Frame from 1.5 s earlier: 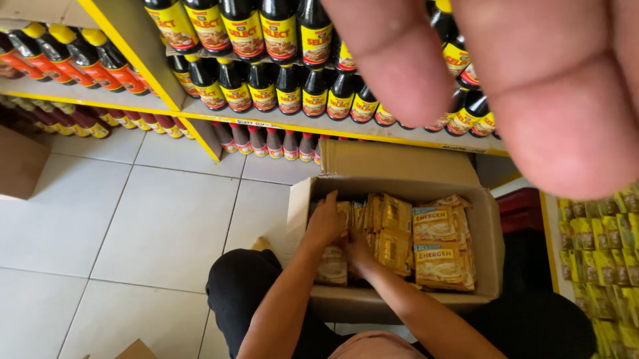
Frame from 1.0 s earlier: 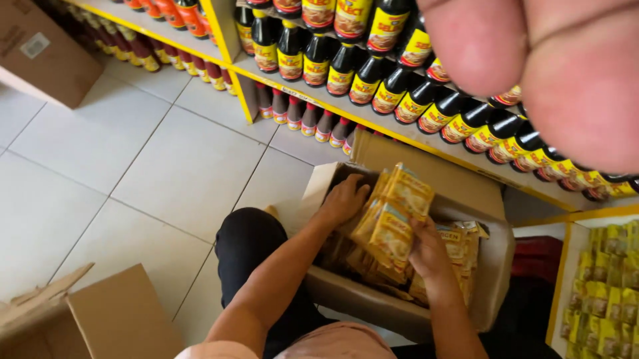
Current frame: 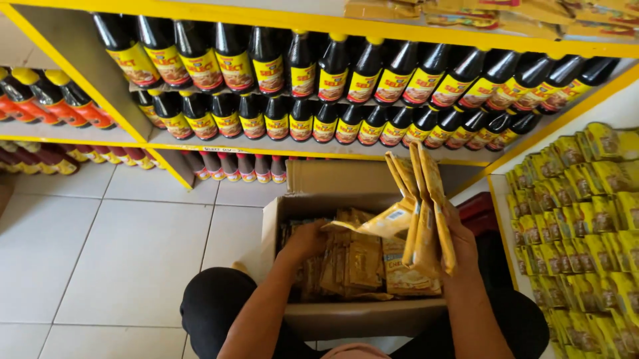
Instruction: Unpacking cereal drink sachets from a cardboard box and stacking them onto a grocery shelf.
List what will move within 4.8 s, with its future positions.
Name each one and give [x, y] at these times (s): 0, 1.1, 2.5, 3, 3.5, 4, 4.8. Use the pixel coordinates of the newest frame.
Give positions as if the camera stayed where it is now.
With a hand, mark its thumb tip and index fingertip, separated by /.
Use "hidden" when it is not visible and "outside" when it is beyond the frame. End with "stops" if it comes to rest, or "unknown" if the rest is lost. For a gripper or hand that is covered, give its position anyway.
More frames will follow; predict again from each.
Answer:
bundle of yellow Energen sachets: [415, 211] [363, 231] [365, 238] [377, 235] [370, 232] [390, 165] outside
left hand: [326, 237]/[330, 227] [342, 212]/[327, 189] [361, 223]/[362, 214] [371, 245]/[359, 208] [357, 233]/[358, 214] [362, 187]/[353, 142] outside
right hand: [445, 211]/[428, 193] [387, 234]/[382, 218] [382, 232]/[367, 225] [394, 231]/[376, 223] [392, 233]/[369, 227] [420, 187]/[399, 149] outside

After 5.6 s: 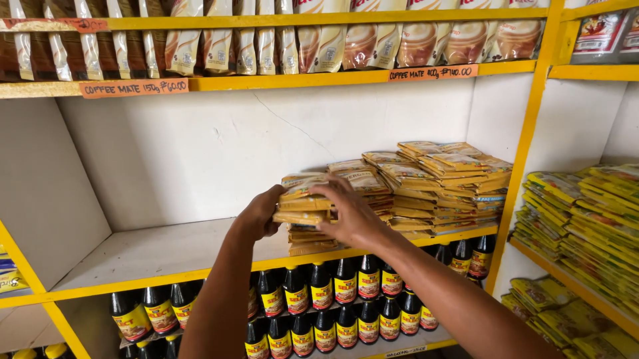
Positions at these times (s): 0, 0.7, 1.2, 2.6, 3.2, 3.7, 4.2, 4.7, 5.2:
bundle of yellow Energen sachets: [304, 199] [308, 198] [312, 200] [310, 177] [322, 200] stops
left hand: [281, 186]/[286, 203] [269, 173]/[284, 191] [292, 185]/[293, 182] [294, 197]/[281, 180] outside outside outside outside outside
right hand: [320, 225]/[313, 190] [325, 215]/[313, 184] [328, 221]/[315, 193] [314, 247]/[327, 198] outside outside outside outside outside

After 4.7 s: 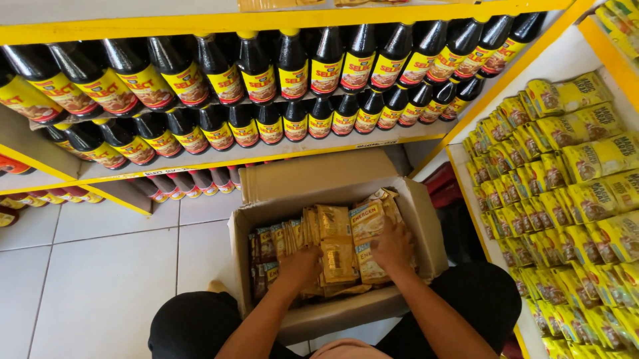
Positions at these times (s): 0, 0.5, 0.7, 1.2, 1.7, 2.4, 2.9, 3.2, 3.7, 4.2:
bundle of yellow Energen sachets: [373, 239] [372, 244] [367, 246] [355, 229] [282, 252] [249, 236] [321, 264] [358, 249] [448, 262] hidden
left hand: [320, 264]/[320, 253] [324, 261]/[323, 248] [326, 255]/[325, 243] [338, 254]/[341, 239] [310, 229]/[317, 213] [271, 215]/[264, 206] [312, 230]/[308, 213] [322, 237]/[316, 211] unknown
right hand: [373, 242]/[389, 215] [367, 241]/[371, 233] [374, 223]/[371, 222] [395, 188]/[377, 185] [341, 231]/[334, 215] [345, 260]/[343, 235] [345, 241]/[337, 227] [366, 229]/[349, 213] [395, 214]/[369, 185] [518, 239]/[442, 159]

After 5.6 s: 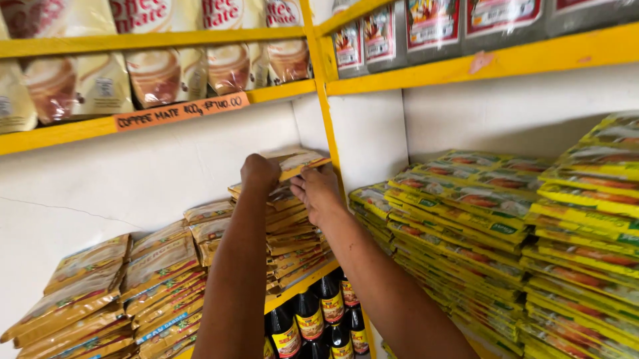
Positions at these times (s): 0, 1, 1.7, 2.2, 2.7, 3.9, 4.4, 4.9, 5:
bundle of yellow Energen sachets: [296, 163] [294, 186] hidden hidden hidden hidden hidden hidden hidden
left hand: [275, 163]/[270, 169] [311, 207]/[302, 194] outside outside outside outside outside outside outside
right hand: [303, 170]/[304, 166] [311, 324]/[309, 294] outside outside outside outside outside outside outside

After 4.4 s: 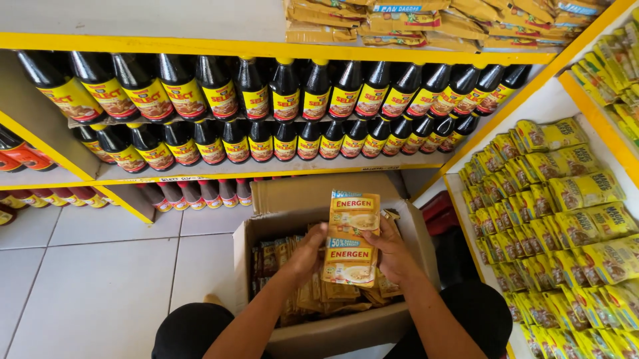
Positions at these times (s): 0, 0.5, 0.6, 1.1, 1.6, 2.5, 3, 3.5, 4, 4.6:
bundle of yellow Energen sachets: [351, 238] [341, 236] [333, 232] [338, 238] [359, 217] outside outside outside outside hidden
left hand: [323, 225]/[337, 225] [334, 239]/[335, 232] [326, 233]/[325, 226] [327, 237]/[323, 225] [334, 229]/[328, 196] outside outside outside outside [303, 170]/[305, 142]
right hand: [365, 232]/[364, 212] [365, 233]/[365, 216] [368, 234]/[368, 218] [349, 252]/[344, 242] [368, 228]/[364, 205] outside outside outside outside [379, 190]/[379, 166]

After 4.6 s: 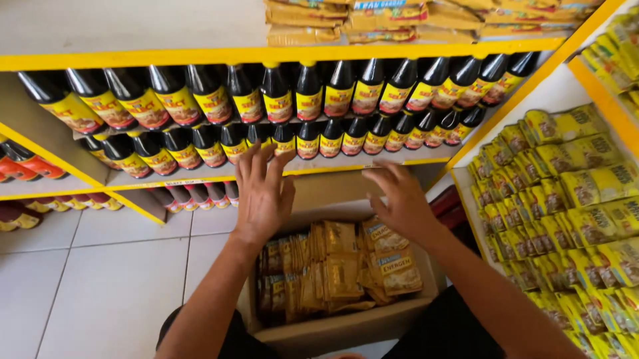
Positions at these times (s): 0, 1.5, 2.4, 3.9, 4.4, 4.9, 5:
thick bundle of yellow Energen sachets: [339, 261] [341, 260] [351, 260] [351, 258] [339, 254] [383, 240] [397, 232]
left hand: [290, 178]/[290, 152] [332, 288]/[320, 258] [354, 284]/[352, 260] [336, 257]/[334, 241] [360, 281]/[361, 255] [370, 279]/[373, 268] [362, 264]/[363, 254]
right hand: [370, 196]/[369, 171] [345, 297]/[339, 260] [353, 262]/[357, 254] [367, 252]/[358, 252] [368, 250]/[350, 251] [406, 233]/[388, 228] [420, 228]/[401, 221]

